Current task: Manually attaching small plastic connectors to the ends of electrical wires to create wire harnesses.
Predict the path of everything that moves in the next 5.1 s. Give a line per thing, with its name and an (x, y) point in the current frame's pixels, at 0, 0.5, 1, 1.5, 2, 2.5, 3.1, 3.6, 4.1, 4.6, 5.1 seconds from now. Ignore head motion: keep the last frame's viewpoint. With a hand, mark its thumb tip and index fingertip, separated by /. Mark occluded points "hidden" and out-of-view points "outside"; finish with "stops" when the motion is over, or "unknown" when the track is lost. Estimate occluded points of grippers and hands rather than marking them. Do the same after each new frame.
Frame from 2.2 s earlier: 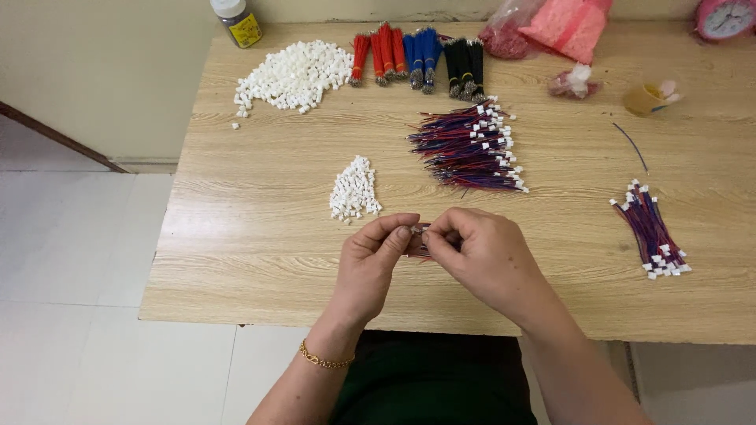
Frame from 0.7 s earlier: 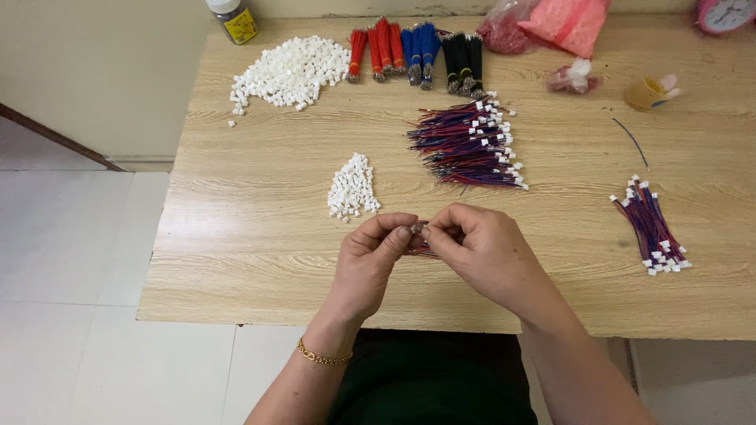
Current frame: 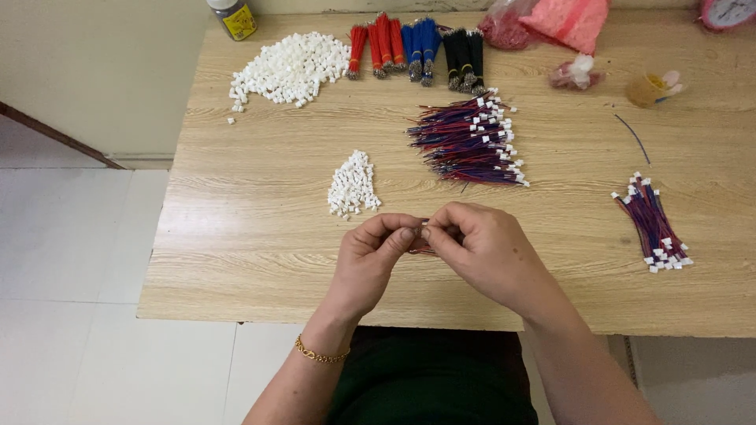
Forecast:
red and blue wire harness: hidden hidden hidden hidden hidden hidden (492, 179) (495, 156) (439, 212) (442, 204) (427, 211)
left hand: (415, 229)/(421, 221) (398, 224)/(406, 215) (396, 218)/(405, 214) (402, 220)/(410, 213) (403, 223)/(410, 216) (402, 232)/(406, 225) (400, 229)/(406, 220) (409, 219)/(408, 200) (431, 213)/(445, 206) (414, 215)/(421, 214) (408, 217)/(414, 216)
right hand: (429, 230)/(433, 239) (427, 222)/(423, 224) (415, 237)/(412, 231) (419, 226)/(432, 232) (424, 223)/(434, 229) (447, 210)/(446, 206) (513, 190)/(522, 182) (518, 163)/(521, 146) (442, 219)/(438, 198) (477, 198)/(473, 184) (442, 206)/(433, 197)

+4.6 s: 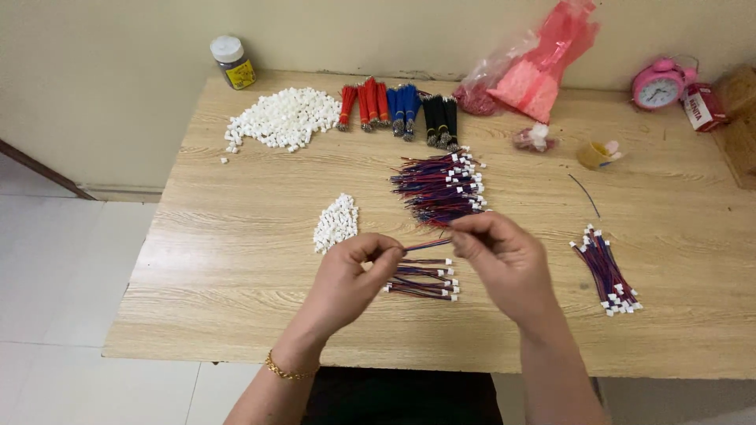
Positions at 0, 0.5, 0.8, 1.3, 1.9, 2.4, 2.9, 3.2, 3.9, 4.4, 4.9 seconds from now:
red and blue wire harness: (425, 244) (412, 251) (408, 256) (409, 254) (406, 261) (406, 254) (413, 245) (418, 241) (410, 255) stops
left hand: (400, 254)/(406, 253) (395, 256)/(399, 255) (402, 259)/(405, 253) (398, 254)/(401, 251) (398, 262)/(398, 260) (356, 219)/(354, 210) (354, 210)/(351, 209) (368, 220)/(367, 219) (388, 250)/(393, 239) stops
right hand: (456, 241)/(453, 228) (426, 246)/(418, 238) (414, 257)/(412, 259) (417, 255)/(416, 261) (412, 266)/(411, 266) (409, 258)/(408, 260) (417, 251)/(415, 254) (424, 245)/(422, 248) (412, 263)/(412, 267) stops

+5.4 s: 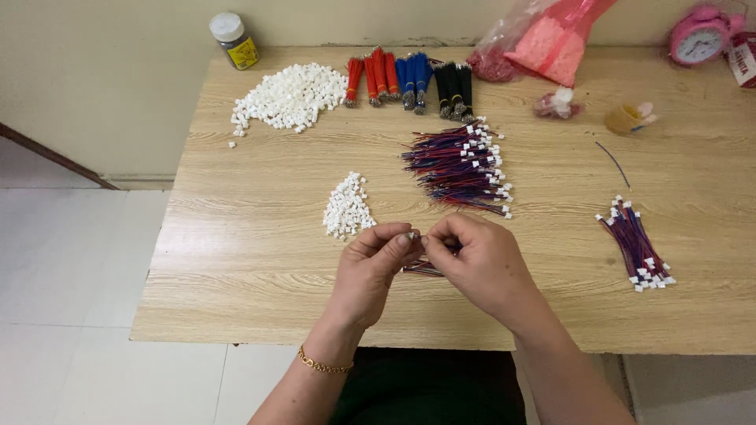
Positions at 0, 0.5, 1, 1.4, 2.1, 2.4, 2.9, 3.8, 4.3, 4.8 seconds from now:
left hand: (404, 237)/(408, 226) (410, 238)/(411, 229) (397, 232)/(403, 224) (402, 237)/(408, 228) (401, 236)/(408, 228) (399, 234)/(405, 226) (398, 231)/(403, 225) (400, 236)/(405, 227) (404, 236)/(408, 228) (391, 245)/(391, 238)
right hand: (427, 242)/(433, 245) (426, 244)/(425, 247) (418, 249)/(416, 246) (426, 240)/(432, 250) (425, 240)/(433, 251) (425, 239)/(425, 242) (418, 247)/(420, 241) (425, 238)/(429, 240) (421, 232)/(432, 243) (454, 238)/(453, 221)

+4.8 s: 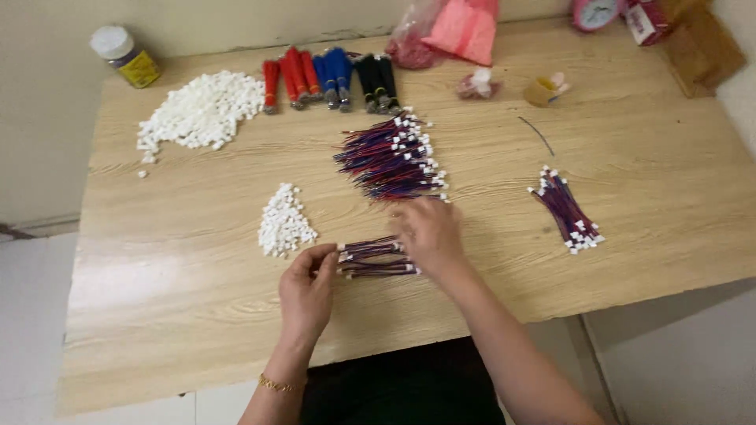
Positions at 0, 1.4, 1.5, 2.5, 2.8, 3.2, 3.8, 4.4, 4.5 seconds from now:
red and blue wire harness: hidden (364, 242) (364, 242) (369, 246) (369, 242) (372, 234) (354, 255) (358, 247) (358, 247)
left hand: (334, 255)/(333, 247) (363, 246)/(375, 235) (361, 245)/(373, 236) (370, 252)/(376, 254) (347, 254)/(351, 253) (331, 257)/(332, 258) (350, 262)/(353, 259) (350, 249)/(352, 245) (349, 248)/(353, 245)
right hand: (398, 236)/(394, 219) (368, 248)/(362, 234) (367, 247)/(361, 232) (372, 254)/(367, 243) (393, 239)/(390, 225) (410, 220)/(408, 205) (358, 255)/(356, 258) (366, 248)/(364, 250) (366, 250)/(365, 252)

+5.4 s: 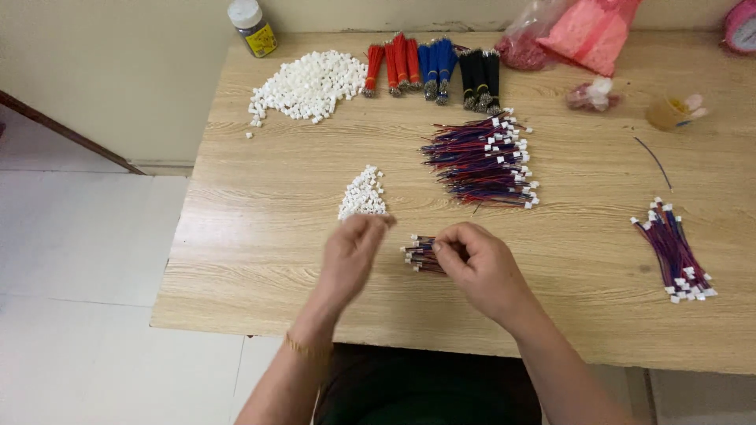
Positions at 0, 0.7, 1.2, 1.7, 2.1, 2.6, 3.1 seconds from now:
red and blue wire harness: (433, 240) (441, 228) (452, 233) (449, 249) stops
left hand: (387, 224)/(392, 227) (379, 194)/(374, 193) (402, 197)/(400, 196) (427, 243)/(432, 236) (434, 243)/(443, 238) stops
right hand: (438, 250)/(438, 249) (445, 234)/(444, 236) (456, 239)/(455, 239) (454, 259)/(455, 264) (462, 260)/(463, 267) stops

